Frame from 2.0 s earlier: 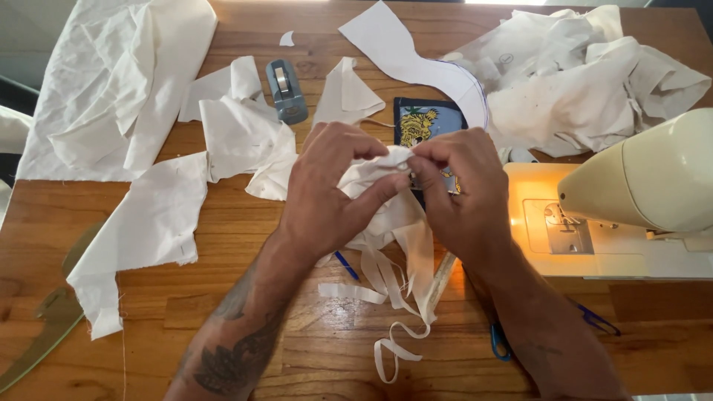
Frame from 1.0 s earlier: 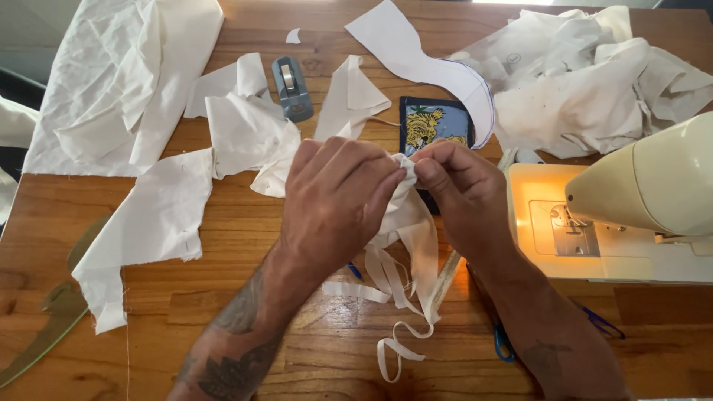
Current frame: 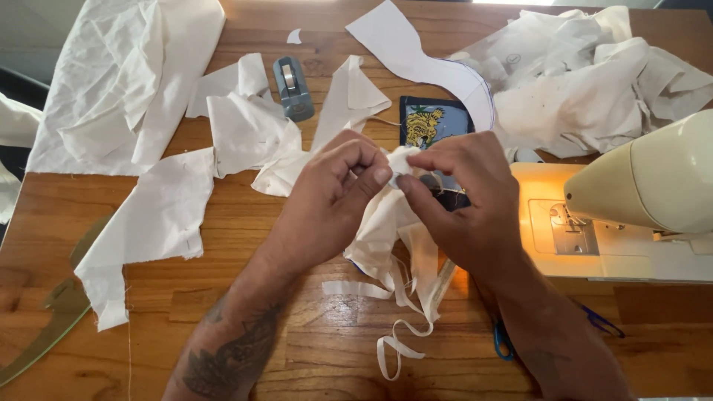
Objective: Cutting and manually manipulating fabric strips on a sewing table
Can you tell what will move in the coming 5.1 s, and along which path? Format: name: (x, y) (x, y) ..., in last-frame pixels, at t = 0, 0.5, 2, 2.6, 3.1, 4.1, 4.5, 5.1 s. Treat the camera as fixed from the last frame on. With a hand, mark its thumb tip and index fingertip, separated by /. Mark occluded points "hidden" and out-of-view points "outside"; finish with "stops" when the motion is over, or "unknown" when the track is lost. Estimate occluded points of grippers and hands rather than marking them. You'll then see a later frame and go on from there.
white fabric piece with trailing strips: (387, 214) (393, 217) (398, 197) (394, 213) (393, 214) (399, 214) stops
left hand: (389, 167)/(379, 182) (393, 172)/(389, 173) (371, 151)/(371, 160) (401, 170)/(398, 162) (398, 169)/(383, 165) (395, 173)/(394, 174) (386, 166)/(384, 162) (391, 172)/(392, 167)
right hand: (404, 176)/(414, 163) (410, 171)/(412, 175) (464, 148)/(468, 157) (417, 172)/(421, 164) (431, 172)/(433, 181) (416, 175)/(420, 182) (429, 162)/(429, 162) (418, 177)/(424, 176)

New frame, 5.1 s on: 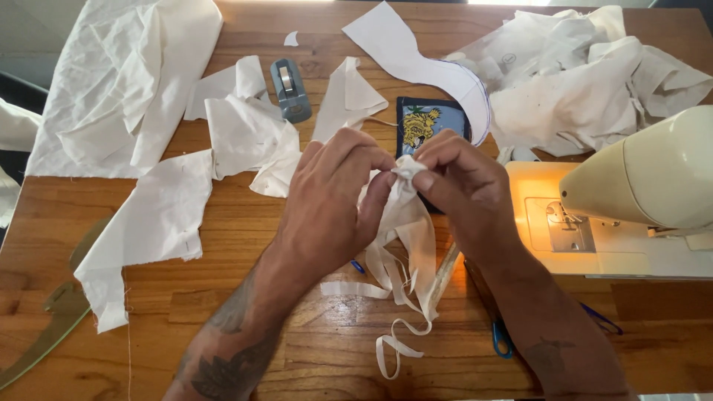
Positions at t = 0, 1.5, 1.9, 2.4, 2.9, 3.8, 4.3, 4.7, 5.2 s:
white fabric piece with trailing strips: (401, 212) (401, 215) (399, 214) (405, 217) (400, 219) (398, 218) (396, 224) (393, 222) (391, 229)
left hand: (389, 172)/(390, 167) (393, 172)/(397, 172) (394, 190)/(395, 180) (395, 171)/(395, 179) (385, 183)/(385, 183) (394, 172)/(389, 174) (391, 177)/(387, 178) (395, 187)/(391, 173) (396, 174)/(385, 177)
right hand: (417, 176)/(422, 176) (424, 179)/(418, 175) (432, 172)/(418, 174) (416, 173)/(421, 186) (422, 177)/(419, 187) (416, 179)/(419, 182) (419, 190)/(417, 195) (424, 176)/(426, 187) (415, 194)/(420, 197)

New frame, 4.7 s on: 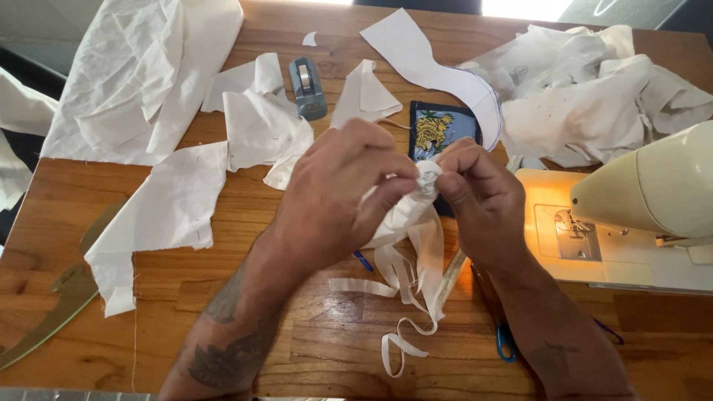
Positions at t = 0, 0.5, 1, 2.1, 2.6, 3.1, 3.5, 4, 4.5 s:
white fabric piece with trailing strips: (410, 217) (408, 224) (392, 207) (415, 215) (424, 217) (419, 217) (411, 213) (419, 220) (412, 216)
left hand: (415, 182)/(412, 169) (417, 170)/(406, 172) (371, 144)/(374, 147) (428, 180)/(420, 163) (422, 171)/(417, 161) (427, 176)/(424, 170) (413, 168)/(414, 167) (423, 175)/(421, 175) (424, 171)/(421, 173)
right hand: (442, 174)/(443, 186) (435, 190)/(437, 195) (445, 175)/(444, 185) (448, 170)/(447, 164) (470, 163)/(470, 164) (455, 168)/(457, 171) (462, 163)/(461, 165) (455, 175)/(449, 175) (481, 152)/(476, 150)

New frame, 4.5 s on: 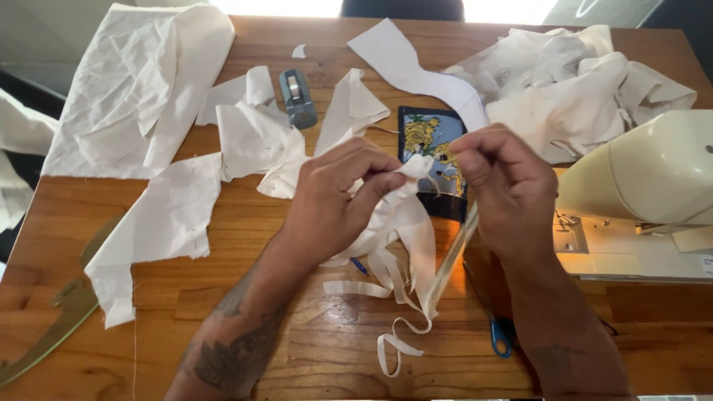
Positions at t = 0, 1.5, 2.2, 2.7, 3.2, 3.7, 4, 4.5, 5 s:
left hand: (404, 170)/(402, 172) (391, 161)/(386, 170) (398, 166)/(397, 176) (404, 166)/(401, 164) (399, 170)/(390, 174) (390, 166)/(384, 167) (393, 172)/(392, 174) (404, 177)/(406, 178) (405, 170)/(400, 168)
right hand: (459, 150)/(454, 149) (412, 169)/(416, 159) (415, 182)/(421, 185) (419, 173)/(415, 175) (408, 181)/(413, 185) (402, 170)/(413, 166) (407, 172)/(415, 172) (412, 174)/(417, 176) (412, 172)/(418, 169)

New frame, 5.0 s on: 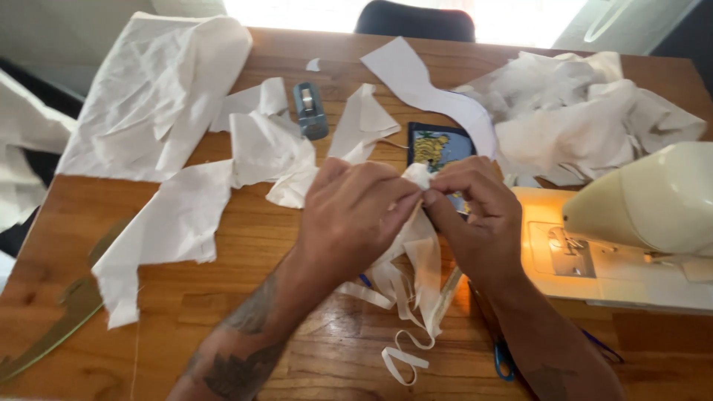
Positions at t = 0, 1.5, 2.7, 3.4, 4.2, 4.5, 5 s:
white fabric piece with trailing strips: (414, 236) (399, 238) (404, 238) (396, 238) stops
left hand: (419, 189)/(413, 187) (402, 176)/(399, 176) (419, 185)/(420, 184) (413, 187)/(413, 183) (424, 185)/(427, 176) (415, 188)/(412, 184) (416, 186)/(415, 175)
right hand: (424, 190)/(431, 188) (429, 187)/(422, 194) (442, 189)/(436, 186) (417, 184)/(430, 174) (435, 190)/(434, 191) (460, 183)/(456, 187) (423, 186)/(433, 187)

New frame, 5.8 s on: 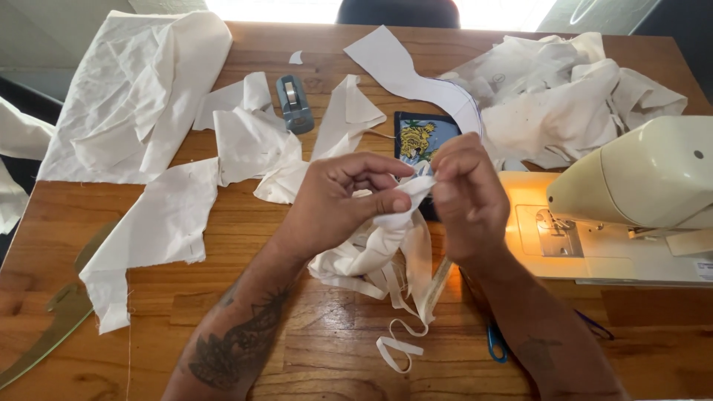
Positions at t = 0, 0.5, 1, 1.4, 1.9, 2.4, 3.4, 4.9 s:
white fabric piece with trailing strips: (385, 234) (377, 236) (380, 236) (379, 231) (380, 234) (388, 234) (375, 236) (370, 240)
left hand: (411, 204)/(406, 170) (403, 187)/(407, 185) (409, 196)/(401, 190) (401, 181)/(400, 173) (397, 173)/(404, 173) (411, 192)/(407, 186) (397, 178)/(392, 167) (404, 187)/(394, 183)
right hand: (441, 185)/(439, 184) (416, 189)/(420, 186) (413, 190)/(416, 183) (407, 184)/(414, 179) (395, 184)/(413, 170) (411, 173)/(423, 175) (401, 176)/(397, 168) (406, 182)/(411, 170)

